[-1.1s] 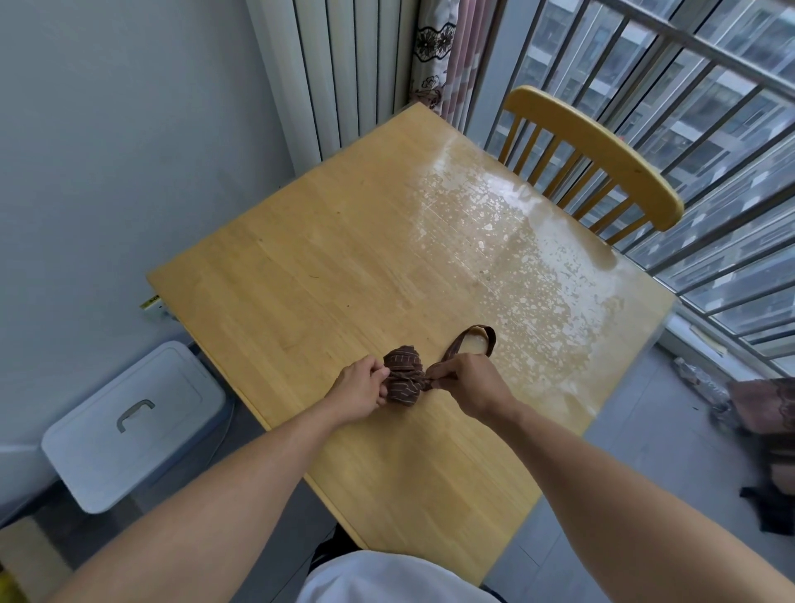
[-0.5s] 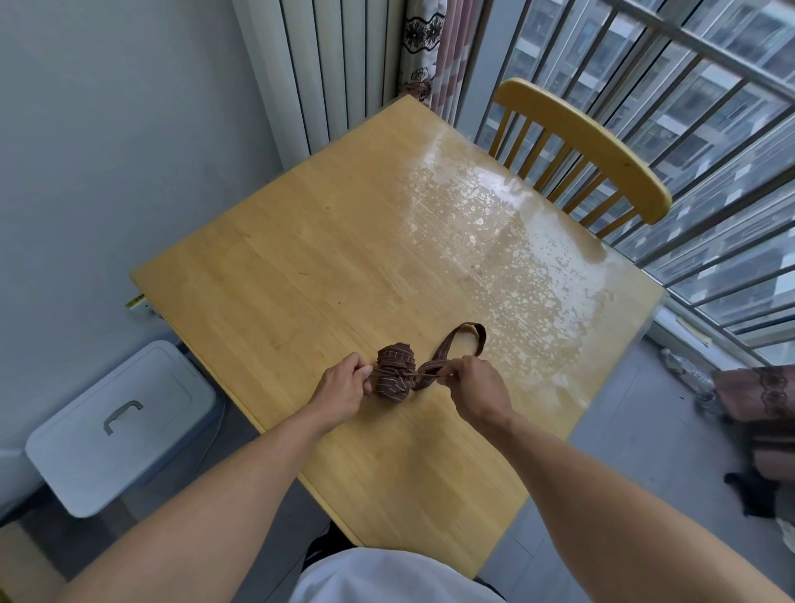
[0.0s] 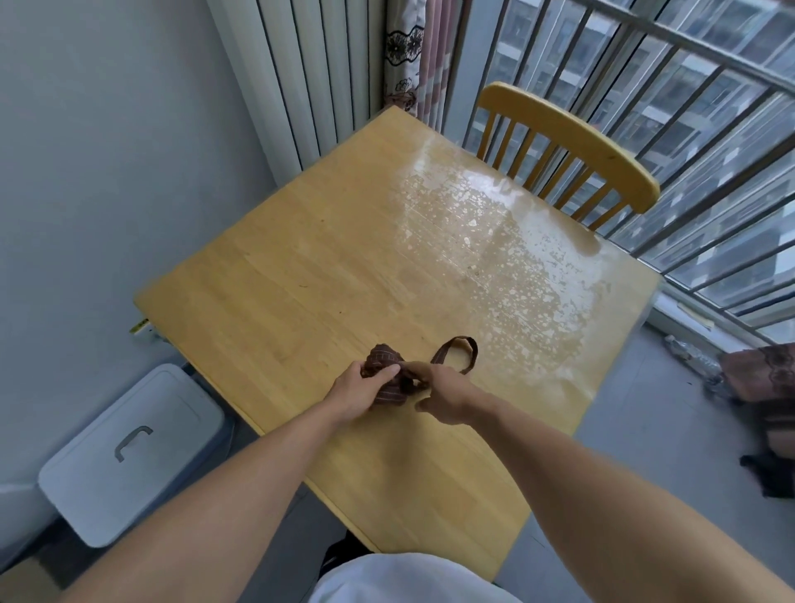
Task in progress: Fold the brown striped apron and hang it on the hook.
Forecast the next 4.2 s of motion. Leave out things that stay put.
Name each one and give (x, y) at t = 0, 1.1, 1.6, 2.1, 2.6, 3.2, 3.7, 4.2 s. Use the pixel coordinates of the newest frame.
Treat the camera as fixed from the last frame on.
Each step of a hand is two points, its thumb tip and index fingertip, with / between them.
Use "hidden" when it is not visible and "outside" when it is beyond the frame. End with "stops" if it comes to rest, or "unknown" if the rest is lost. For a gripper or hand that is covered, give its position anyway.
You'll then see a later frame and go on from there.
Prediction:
brown striped apron: (386, 374) outside outside outside hidden hidden hidden hidden
left hand: (393, 362)/(373, 369) outside outside outside unknown
right hand: (425, 408)/(405, 369) outside unknown

